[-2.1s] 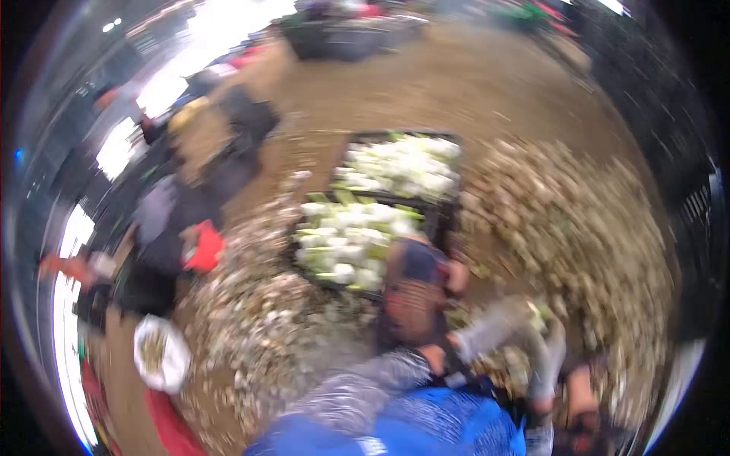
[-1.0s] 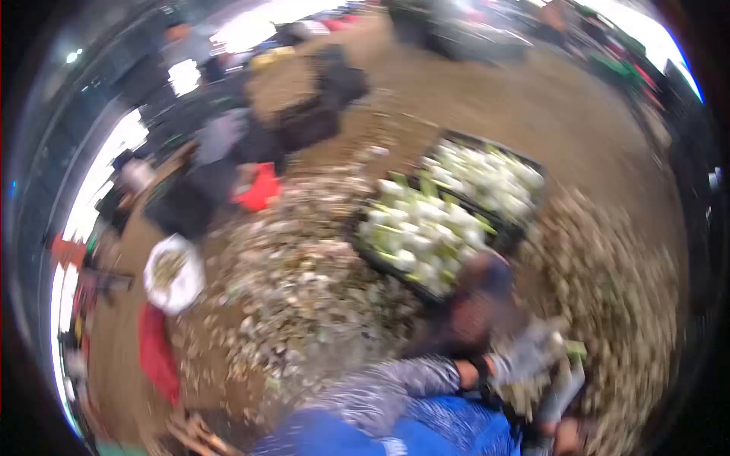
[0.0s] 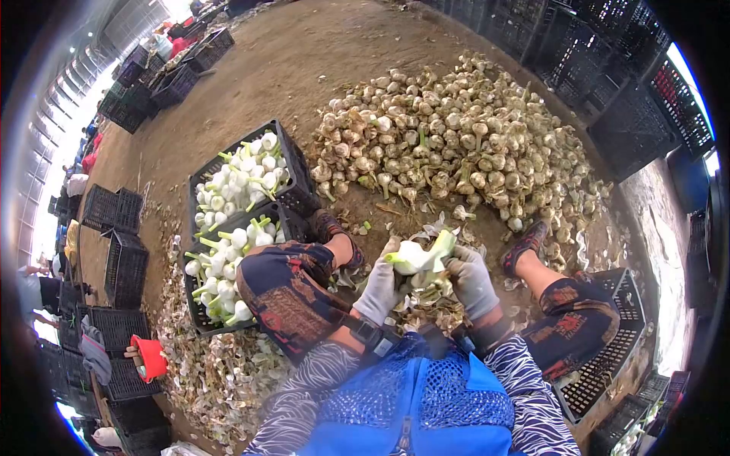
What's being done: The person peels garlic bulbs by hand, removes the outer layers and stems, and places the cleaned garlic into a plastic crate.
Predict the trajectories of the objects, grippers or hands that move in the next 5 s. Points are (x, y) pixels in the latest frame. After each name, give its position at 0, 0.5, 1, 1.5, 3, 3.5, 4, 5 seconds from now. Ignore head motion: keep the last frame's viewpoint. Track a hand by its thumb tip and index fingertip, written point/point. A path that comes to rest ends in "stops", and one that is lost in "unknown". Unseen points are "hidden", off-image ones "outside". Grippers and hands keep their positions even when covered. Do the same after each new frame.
garlic bulb with green stem: (413, 258) (419, 263) (419, 272) (423, 267) (440, 216) (238, 247) hidden hidden
garlic bulb with green stem: hidden hidden hidden hidden hidden hidden (449, 189) (419, 244)
left hand: (392, 239)/(413, 247) (401, 241)/(425, 250) (407, 245)/(426, 258) (414, 250)/(422, 254) (424, 258)/(409, 231) (402, 249)/(410, 246) (411, 248)/(418, 244) (423, 247)/(411, 226)
right hand: (442, 259)/(433, 251) (454, 260)/(459, 229) (442, 261)/(437, 260) (438, 276)/(436, 265) (458, 199)/(438, 204) (244, 205)/(246, 211) (434, 194)/(444, 191) (426, 222)/(419, 223)

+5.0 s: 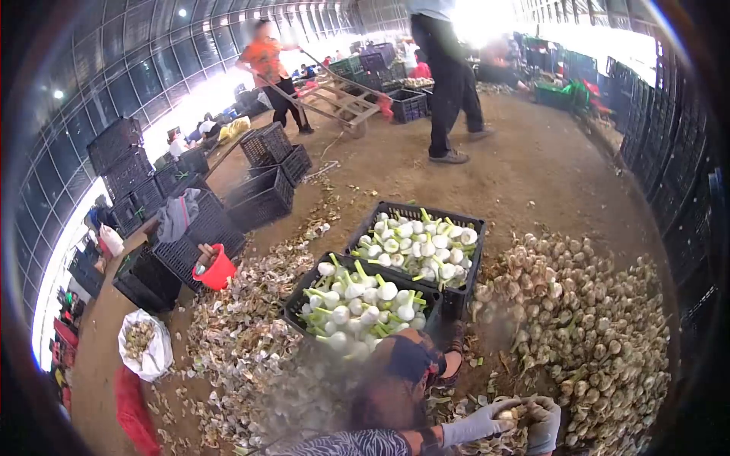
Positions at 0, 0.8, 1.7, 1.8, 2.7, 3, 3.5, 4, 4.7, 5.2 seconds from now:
garlic bulb with green stem: (512, 415) (515, 435) (507, 425) (512, 423) (509, 437) (506, 433) (506, 435) (517, 434) (522, 429) (513, 430)
left hand: (513, 421)/(518, 397) (511, 449)/(524, 411) (508, 395)/(520, 418) (506, 394)/(519, 413) (504, 410)/(520, 436) (512, 409)/(518, 427) (513, 414)/(519, 430) (518, 414)/(527, 424) (519, 431)/(530, 412) (512, 401)/(527, 427)
right hand: (531, 405)/(526, 402) (520, 440)/(519, 432) (521, 436)/(518, 429) (520, 436)/(517, 430) (521, 455)/(536, 451) (506, 441)/(524, 428) (517, 446)/(518, 440) (512, 447)/(538, 433) (529, 439)/(529, 431) (525, 441)/(532, 426)

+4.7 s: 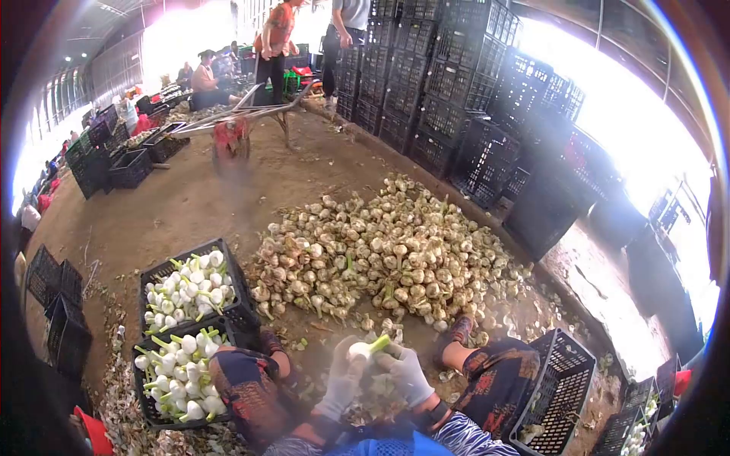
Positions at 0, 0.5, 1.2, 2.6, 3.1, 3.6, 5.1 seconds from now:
garlic bulb with green stem: (362, 353) (359, 360) (363, 372) (317, 350) (196, 340) hidden hidden
left hand: (360, 356)/(355, 339) (330, 344)/(366, 349) (352, 357)/(366, 360) (304, 336)/(327, 323) (177, 337)/(184, 330) (162, 338)/(156, 329) (269, 253)/(270, 256)
right hand: (376, 354)/(370, 350) (380, 358)/(372, 346) (385, 350)/(375, 346) (460, 343)/(446, 341) (396, 348)/(387, 334) (361, 359)/(354, 356) (295, 244)/(289, 241)

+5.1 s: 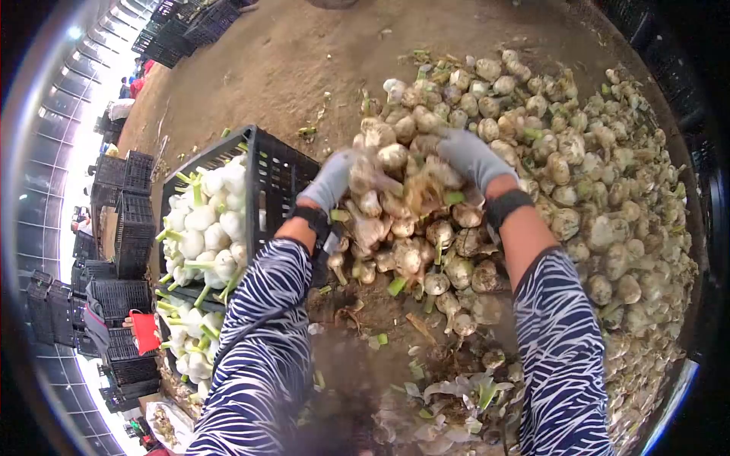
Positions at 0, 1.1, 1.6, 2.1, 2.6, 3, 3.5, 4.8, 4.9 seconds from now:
bunch of unpeeled garlic bulbs: (399, 188) (418, 355) stops
left hand: (366, 153)/(372, 153) (357, 220)/(345, 194) (351, 164)/(340, 140) (443, 248)/(431, 214) (446, 410)/(491, 379) unknown
right hand: (426, 153)/(416, 136) (509, 336)/(518, 315) (512, 338)/(519, 321) (509, 331)/(520, 322) (453, 440)/(459, 427) outside outside/(429, 441) outside outside

